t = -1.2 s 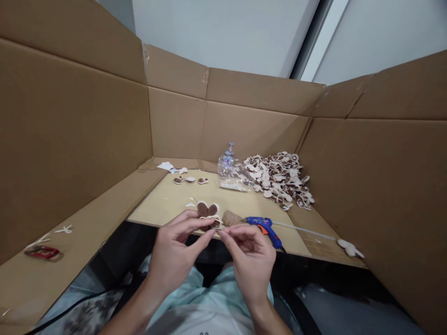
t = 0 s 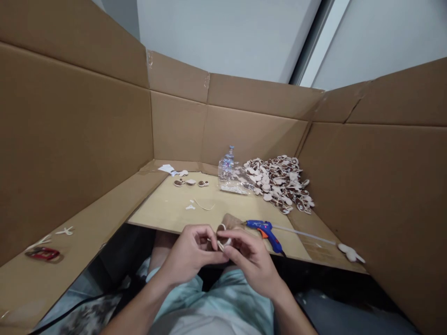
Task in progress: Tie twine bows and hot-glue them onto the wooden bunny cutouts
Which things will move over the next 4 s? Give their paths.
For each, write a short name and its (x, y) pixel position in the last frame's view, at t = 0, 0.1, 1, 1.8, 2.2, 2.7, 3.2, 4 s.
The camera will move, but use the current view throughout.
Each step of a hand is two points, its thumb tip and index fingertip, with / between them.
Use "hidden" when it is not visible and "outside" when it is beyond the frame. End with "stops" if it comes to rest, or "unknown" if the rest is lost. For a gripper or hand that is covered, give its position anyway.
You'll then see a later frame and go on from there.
brown and white bunny cutout: (203, 183) (203, 183) (208, 181) (214, 187) (227, 216) (234, 225) (255, 254) (264, 267)
blue hot glue gun: (264, 230) (264, 230) (265, 225) (277, 209) (267, 222) (269, 227) (267, 243) (285, 259)
left hand: (229, 257)/(216, 251) (233, 268)/(223, 256) (212, 182)/(211, 178) (215, 186)/(214, 184) (220, 222)/(225, 218) (227, 231)/(233, 227) (248, 255)/(247, 260) (256, 273)/(250, 252)
right hand: (226, 248)/(218, 235) (228, 250)/(221, 246) (271, 237)/(272, 229) (278, 223)/(277, 211) (261, 236)/(263, 223) (258, 244)/(263, 232) (256, 252)/(258, 252) (262, 260)/(267, 255)

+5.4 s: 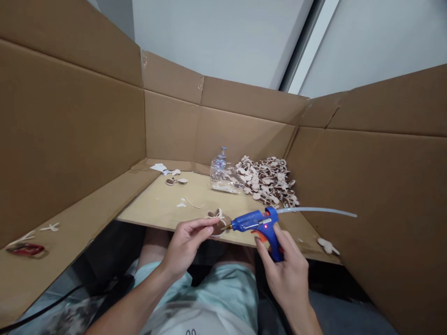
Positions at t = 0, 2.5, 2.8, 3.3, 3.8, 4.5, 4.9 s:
brown and white bunny cutout: (218, 222) (165, 195) (162, 194) (171, 199) (181, 204) (189, 211) (195, 219)
blue hot glue gun: (261, 224) (249, 226) stops
small white label: hidden hidden (187, 202) (193, 203) (189, 214) (193, 224) (195, 231)
left hand: (214, 228)/(218, 220) (164, 197)/(168, 191) (162, 196)/(167, 191) (171, 202)/(177, 196) (180, 212)/(186, 205) (191, 227)/(192, 219) (194, 225)/(196, 225)
right hand: (262, 240)/(266, 223) (182, 199)/(185, 198) (185, 196)/(186, 199) (193, 202)/(197, 197) (195, 218)/(195, 213) (193, 227)/(202, 212) (202, 215)/(200, 197)

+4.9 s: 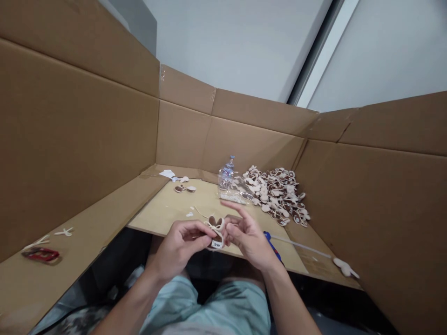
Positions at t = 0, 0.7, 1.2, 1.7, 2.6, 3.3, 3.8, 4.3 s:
brown and white bunny cutout: (217, 233) (224, 265) hidden hidden hidden hidden hidden hidden
brown and white bunny cutout: (179, 189) (179, 189) (180, 188) (181, 187) (221, 225) (221, 227) (220, 229) (202, 209)
blue hot glue gun: (270, 242) (270, 242) (270, 242) (264, 225) (264, 233) (270, 234) (274, 235) (264, 238)
small white label: (217, 245) (227, 274) hidden hidden hidden hidden hidden hidden
left hand: (216, 239)/(218, 239) (215, 300)/(231, 270) unknown
right hand: (224, 228)/(219, 208) (227, 263)/(226, 261) (268, 237)/(271, 225) (273, 239)/(269, 234) (259, 250)/(259, 237) (264, 253)/(264, 239) (269, 255)/(270, 238) (264, 246)/(265, 245)

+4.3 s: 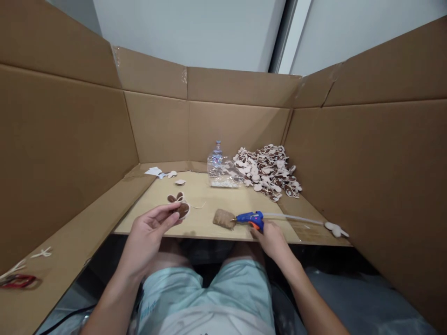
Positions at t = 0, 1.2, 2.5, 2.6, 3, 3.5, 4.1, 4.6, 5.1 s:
brown and white bunny cutout: (180, 206) (134, 204) (158, 215) (160, 217) (162, 218) (162, 223) (204, 249) (242, 188) hidden
left hand: (180, 214)/(180, 205) (153, 207)/(155, 199) (182, 227)/(178, 214) (185, 229)/(179, 217) (185, 229)/(181, 221) (180, 228)/(178, 225) (218, 264)/(217, 256) (188, 183)/(187, 181) unknown
right hand: (255, 226)/(257, 225) (175, 211)/(179, 208) (192, 223)/(194, 223) (192, 223)/(194, 224) (191, 227)/(195, 228) (196, 227)/(199, 216) (214, 247)/(211, 245) (240, 216)/(242, 210) (262, 226)/(260, 225)

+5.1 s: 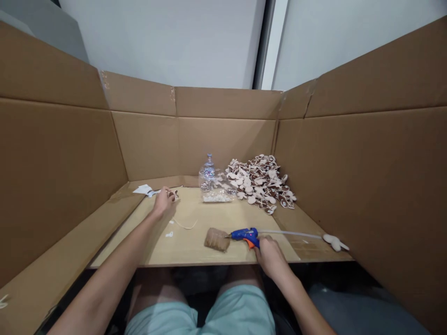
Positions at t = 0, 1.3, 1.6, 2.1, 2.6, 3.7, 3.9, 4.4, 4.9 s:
brown and white bunny cutout: hidden (189, 247) (187, 250) (187, 249) (158, 233) (112, 233) (113, 235) (116, 233) (126, 236)
blue hot glue gun: (247, 236) (239, 241) (241, 241) (243, 239) (249, 234) (252, 241) stops
right hand: (259, 246)/(257, 244) (237, 263)/(239, 244) (241, 264)/(242, 247) (244, 264)/(245, 247) (250, 242)/(253, 239) (168, 236)/(170, 231) (168, 240)/(170, 235) (164, 235)/(166, 233) (168, 247)/(170, 242)

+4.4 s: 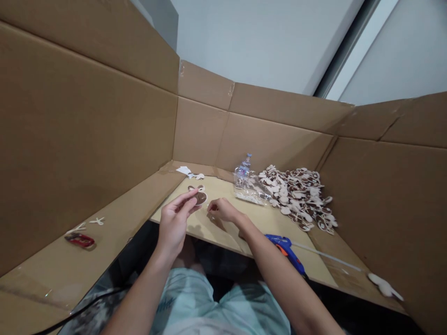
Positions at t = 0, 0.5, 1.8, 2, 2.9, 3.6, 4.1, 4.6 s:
brown and white bunny cutout: (198, 195) (211, 200) (235, 213) (237, 215) (237, 220) (245, 228) (248, 230) (252, 233)
small white label: (209, 213) (230, 216) (243, 230) (242, 228) (241, 233) (246, 243) (249, 246) (253, 249)
left hand: (197, 198)/(198, 191) (209, 205)/(210, 197) (233, 227)/(238, 220) (235, 229)/(241, 223) (239, 235)/(239, 232) (246, 245)/(236, 235) (247, 248)/(240, 240) (250, 252)/(250, 247)
right hand: (206, 211)/(207, 210) (231, 221)/(230, 217) (248, 237)/(254, 231) (248, 234)/(253, 229) (247, 236)/(258, 228) (248, 253)/(256, 233) (252, 251)/(261, 252) (257, 255)/(261, 256)

